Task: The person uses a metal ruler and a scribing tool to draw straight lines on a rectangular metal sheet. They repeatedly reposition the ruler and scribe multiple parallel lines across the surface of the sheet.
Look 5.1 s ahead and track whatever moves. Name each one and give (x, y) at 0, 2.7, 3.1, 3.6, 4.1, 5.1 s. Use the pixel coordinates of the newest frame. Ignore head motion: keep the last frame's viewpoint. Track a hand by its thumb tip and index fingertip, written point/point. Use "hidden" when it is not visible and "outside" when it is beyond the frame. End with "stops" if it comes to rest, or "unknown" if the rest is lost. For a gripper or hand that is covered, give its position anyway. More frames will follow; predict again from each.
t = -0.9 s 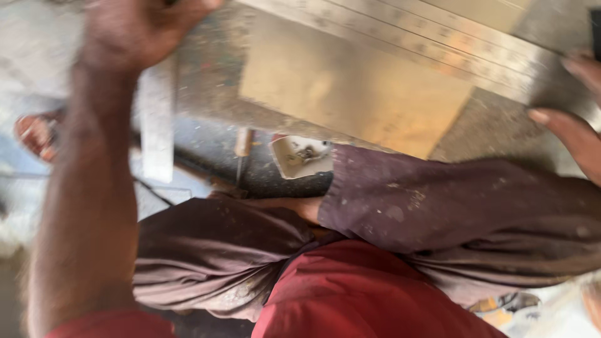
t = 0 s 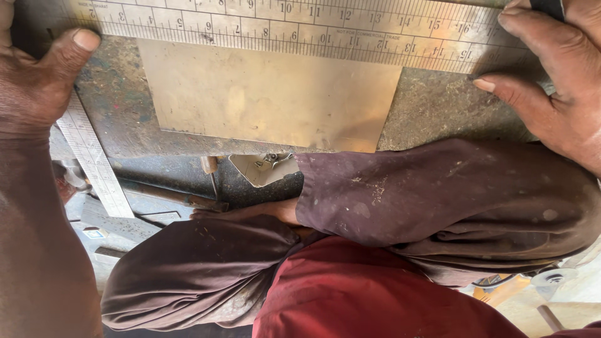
L-shaped steel ruler: (296, 26) (298, 24) (285, 23) (285, 20) (332, 18) (418, 13)
thin dark scribing tool: (547, 8) hidden (528, 6) outside outside hidden
left hand: (84, 57)/(46, 4) (107, 39)/outside (105, 51)/outside (109, 49)/outside outside (460, 17)/outside

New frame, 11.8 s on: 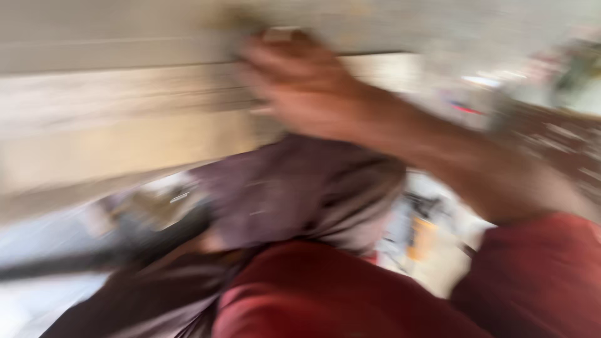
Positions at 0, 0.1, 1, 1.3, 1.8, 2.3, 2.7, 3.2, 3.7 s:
L-shaped steel ruler: (122, 99) (108, 93) (145, 92) (149, 93) (151, 98) (148, 99) (146, 98) (153, 96) (157, 95)
thin dark scribing tool: hidden hidden (260, 39) (258, 39) (244, 48) (249, 47) (254, 47) (259, 46) (258, 43)
right hand: (264, 108)/(243, 62) (269, 110)/(257, 66) (267, 103)/(242, 53) (256, 100)/(233, 52) (279, 115)/(259, 63) (273, 112)/(259, 66) (270, 114)/(257, 65) (279, 111)/(264, 62) (284, 111)/(266, 62)

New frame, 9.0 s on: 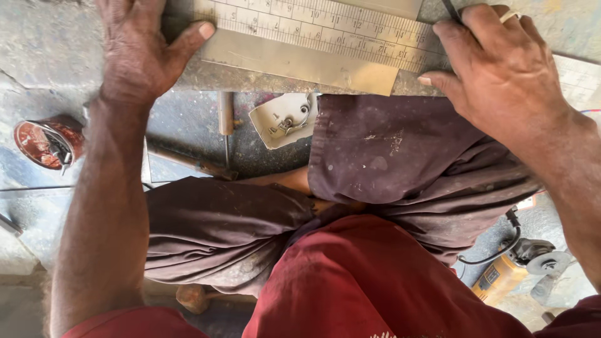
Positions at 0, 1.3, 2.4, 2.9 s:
L-shaped steel ruler: (319, 23) (320, 39) (319, 24) (312, 17)
thin dark scribing tool: (452, 10) outside outside outside
rectangular metal sheet: (300, 64) (300, 64) outside outside
left hand: (210, 37)/outside (245, 91)/outside (345, 107)/(348, 88) (333, 67)/(338, 71)
right hand: (424, 84)/(444, 22) outside (456, 78)/(481, 19) (488, 80)/(519, 10)

